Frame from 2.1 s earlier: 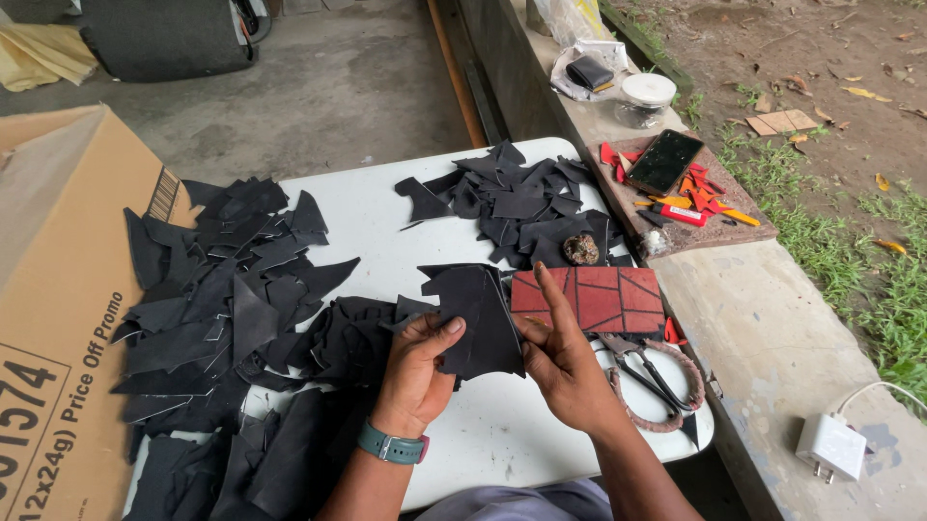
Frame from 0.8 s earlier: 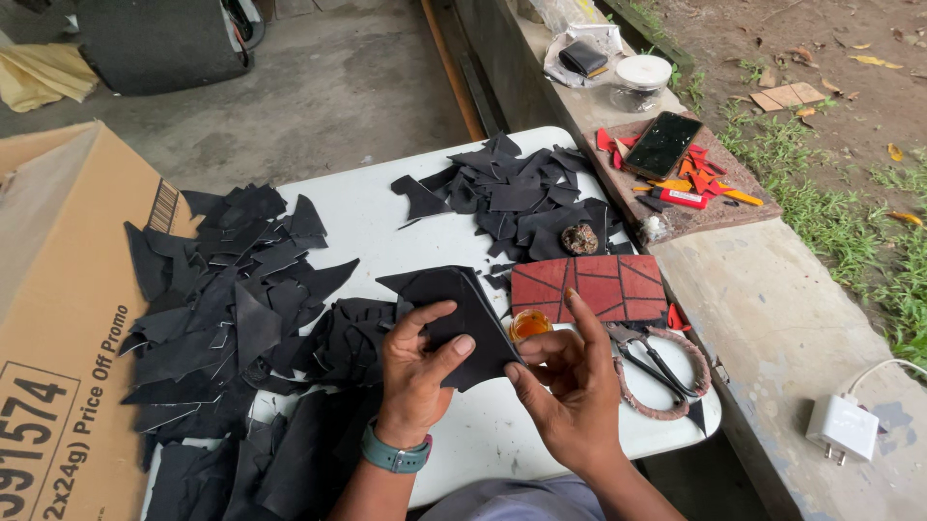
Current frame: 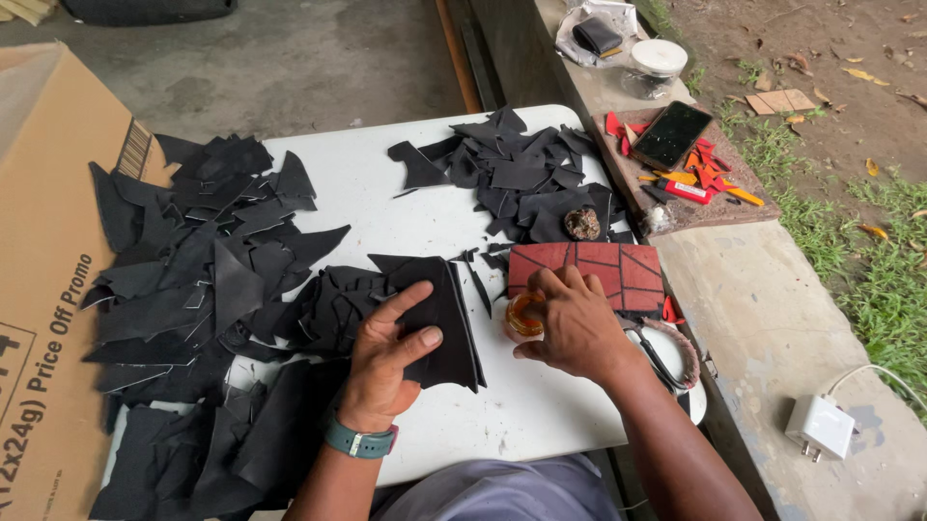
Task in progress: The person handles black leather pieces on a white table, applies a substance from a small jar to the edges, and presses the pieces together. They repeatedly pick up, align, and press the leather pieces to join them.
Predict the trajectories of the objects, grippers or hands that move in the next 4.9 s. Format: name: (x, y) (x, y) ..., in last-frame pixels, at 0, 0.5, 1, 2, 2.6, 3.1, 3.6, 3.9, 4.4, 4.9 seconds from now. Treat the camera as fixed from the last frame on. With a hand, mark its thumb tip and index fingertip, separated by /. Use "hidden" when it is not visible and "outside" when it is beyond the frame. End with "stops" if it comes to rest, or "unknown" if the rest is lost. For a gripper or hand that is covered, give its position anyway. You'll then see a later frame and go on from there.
stack of black leather pieces: (437, 318) (455, 331) (483, 344) (450, 325) (462, 328) (465, 313) (472, 336) (483, 351) (468, 328) (463, 326)
left hand: (437, 338)/(432, 289) (454, 340)/(451, 299) (474, 365)/(484, 311) (447, 346)/(450, 291) (458, 346)/(460, 290) (460, 329)/(459, 278) (461, 354)/(468, 297) (468, 366)/(481, 308) (462, 343)/(467, 291) (457, 341)/(460, 287)
right hand: (519, 358)/(524, 312) (543, 366)/(536, 319) (575, 384)/(545, 318) (544, 363)/(540, 321) (530, 350)/(533, 314) (515, 429)/(494, 368) (504, 405)/(501, 349) (533, 337)/(531, 284) (505, 483)/(480, 421) (494, 480)/(478, 417)

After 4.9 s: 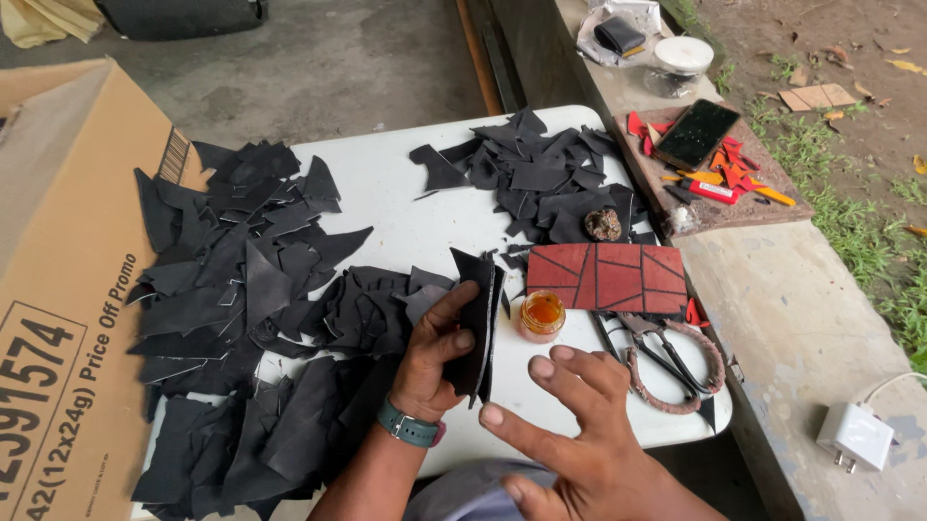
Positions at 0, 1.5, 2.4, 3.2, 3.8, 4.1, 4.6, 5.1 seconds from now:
stack of black leather pieces: (478, 324) (474, 320) (481, 321) (482, 319) (489, 339) (497, 351) (496, 347) (488, 331)
left hand: (472, 339)/(475, 287) (466, 337)/(470, 286) (474, 333)/(478, 286) (475, 330)/(477, 282) (474, 356)/(486, 303) (476, 371)/(490, 319) (484, 361)/(499, 311) (479, 347)/(486, 297)
right hand: (506, 476)/(491, 413) (554, 371)/(556, 333) (547, 338)/(543, 304) (514, 452)/(498, 403) (524, 397)/(522, 338) (539, 370)/(537, 309) (539, 375)/(528, 314) (525, 509)/(493, 448)

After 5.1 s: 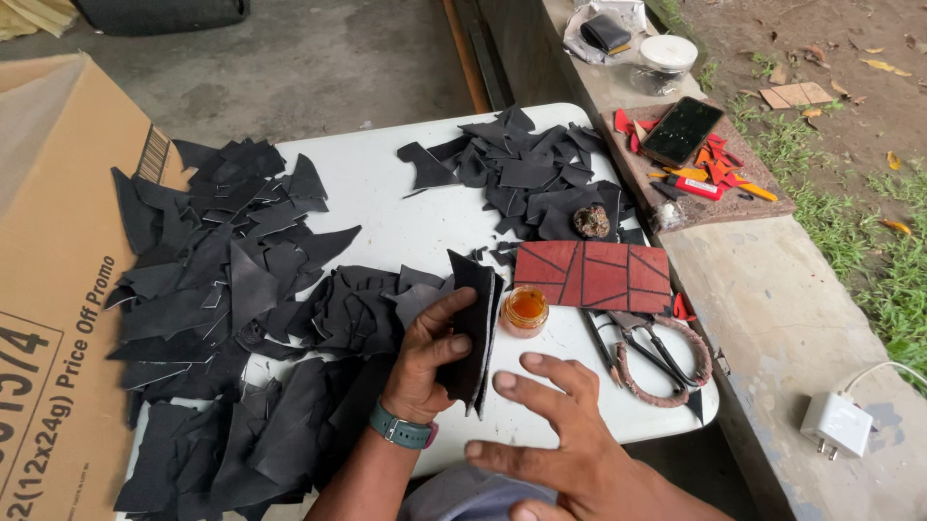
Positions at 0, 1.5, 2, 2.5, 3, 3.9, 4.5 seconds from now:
stack of black leather pieces: (474, 329) (465, 313) (471, 300) stops
small glass jar of amber glue: (524, 311) (524, 308) (529, 307) (536, 304) (546, 335) (553, 333) (544, 330)
crusty brown jar lid: (591, 220) (591, 220) (589, 216) (563, 283) (582, 317) (573, 296) (568, 294)
left hand: (465, 345)/(471, 294) (453, 325)/(435, 259) (545, 334)/(521, 290) (553, 335)/(543, 285) (553, 367)/(560, 325) (574, 346)/(533, 277) (575, 355)/(555, 287)
right hand: (514, 505)/(481, 446) (506, 343)/(541, 245) (584, 228)/(592, 196) (577, 304)/(564, 271) (578, 367)/(566, 302) (563, 333)/(564, 274) (552, 335)/(553, 312)

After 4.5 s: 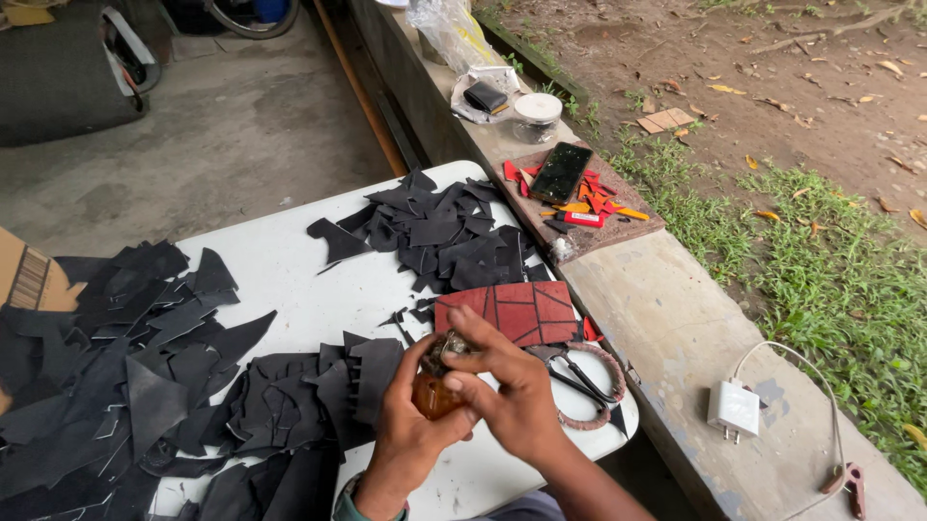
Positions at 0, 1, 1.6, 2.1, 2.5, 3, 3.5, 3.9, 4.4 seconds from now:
small glass jar of amber glue: (436, 389) (413, 391) (344, 307) (361, 277) (344, 286) stops
crusty brown jar lid: (448, 352) (423, 353) (335, 274) (358, 262) (342, 271) stops
left hand: (474, 407)/(453, 340) (452, 402)/(424, 334) (368, 305)/(331, 276) (385, 288)/(341, 263) (426, 297)/(401, 258) (418, 321)/(412, 270) (310, 271)/(356, 216) (411, 348)/(387, 272) (246, 392)/(313, 275)
right hand: (451, 390)/(449, 367) (442, 377)/(442, 344) (472, 387)/(467, 366) (474, 376)/(470, 380) (447, 368)/(440, 321) (444, 422)/(428, 330) (471, 439)/(376, 407) (455, 365)/(420, 325) (406, 430)/(394, 434)

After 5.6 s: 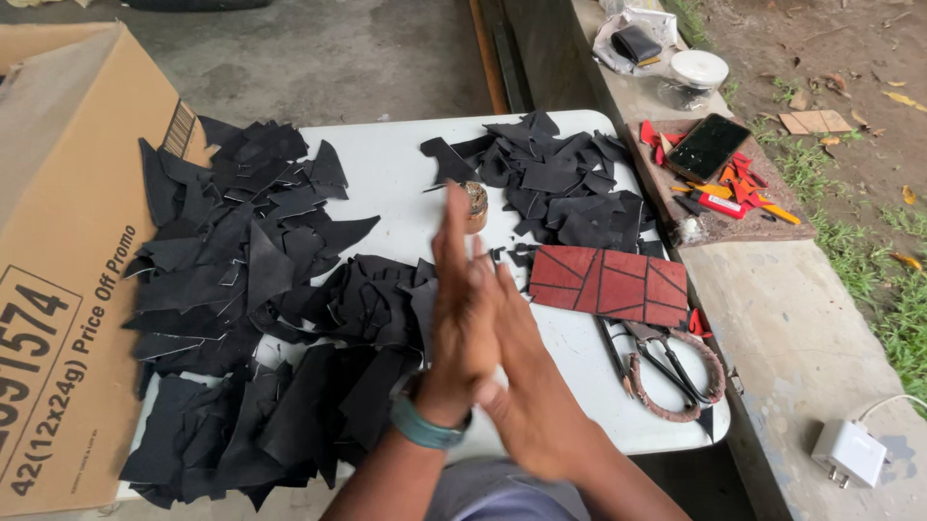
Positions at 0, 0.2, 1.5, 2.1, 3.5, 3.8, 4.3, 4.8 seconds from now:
left hand: (483, 283)/(449, 187) (478, 238)/(441, 165) (442, 253)/(464, 179) (470, 277)/(477, 217) (420, 244)/(506, 180) (490, 275)/(487, 209) (568, 317)/(562, 265) (539, 413)/(539, 376)
right hand: (483, 390)/(481, 289) (491, 390)/(480, 327) (536, 454)/(493, 346) (498, 316)/(495, 303) (571, 386)/(492, 301) (546, 339)/(516, 254) (607, 261)/(585, 239) (601, 331)/(625, 275)

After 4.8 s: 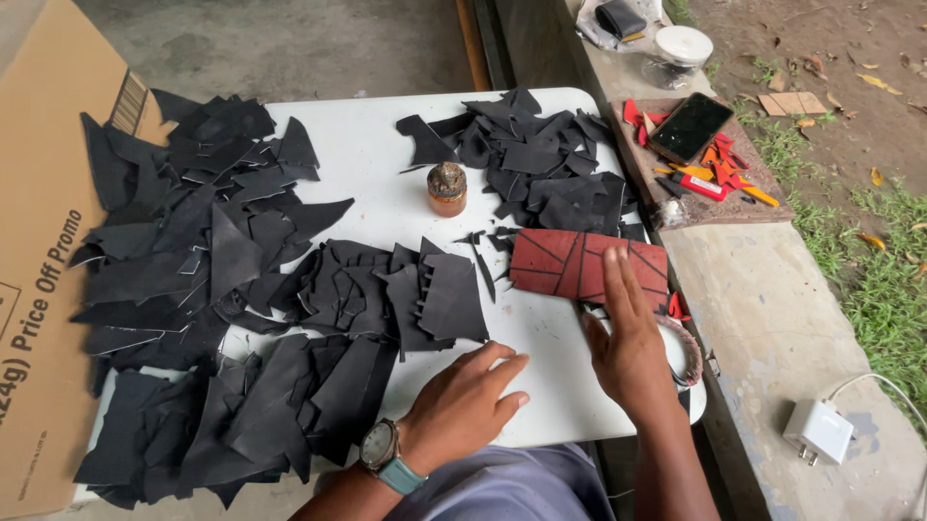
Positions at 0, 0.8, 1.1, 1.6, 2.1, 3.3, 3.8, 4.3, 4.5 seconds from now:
red patchwork leather panel: (588, 269) (597, 275) (580, 261) (510, 391) (504, 383) (494, 390) stops
left hand: (522, 397)/(521, 360) (561, 318)/(567, 232) (545, 310)/(539, 229) (482, 447)/(467, 343) (483, 445)/(464, 343) (500, 496)/(499, 476) (480, 388)/(490, 347) (403, 341)/(426, 285) (406, 346)/(419, 293)
right hand: (585, 314)/(610, 257) (595, 347)/(605, 322) (594, 347)/(605, 330) (588, 328)/(597, 314) (587, 323)/(587, 313) (540, 241)/(543, 225) (555, 240)/(559, 219) (522, 281)/(524, 254) (523, 281)/(524, 258)

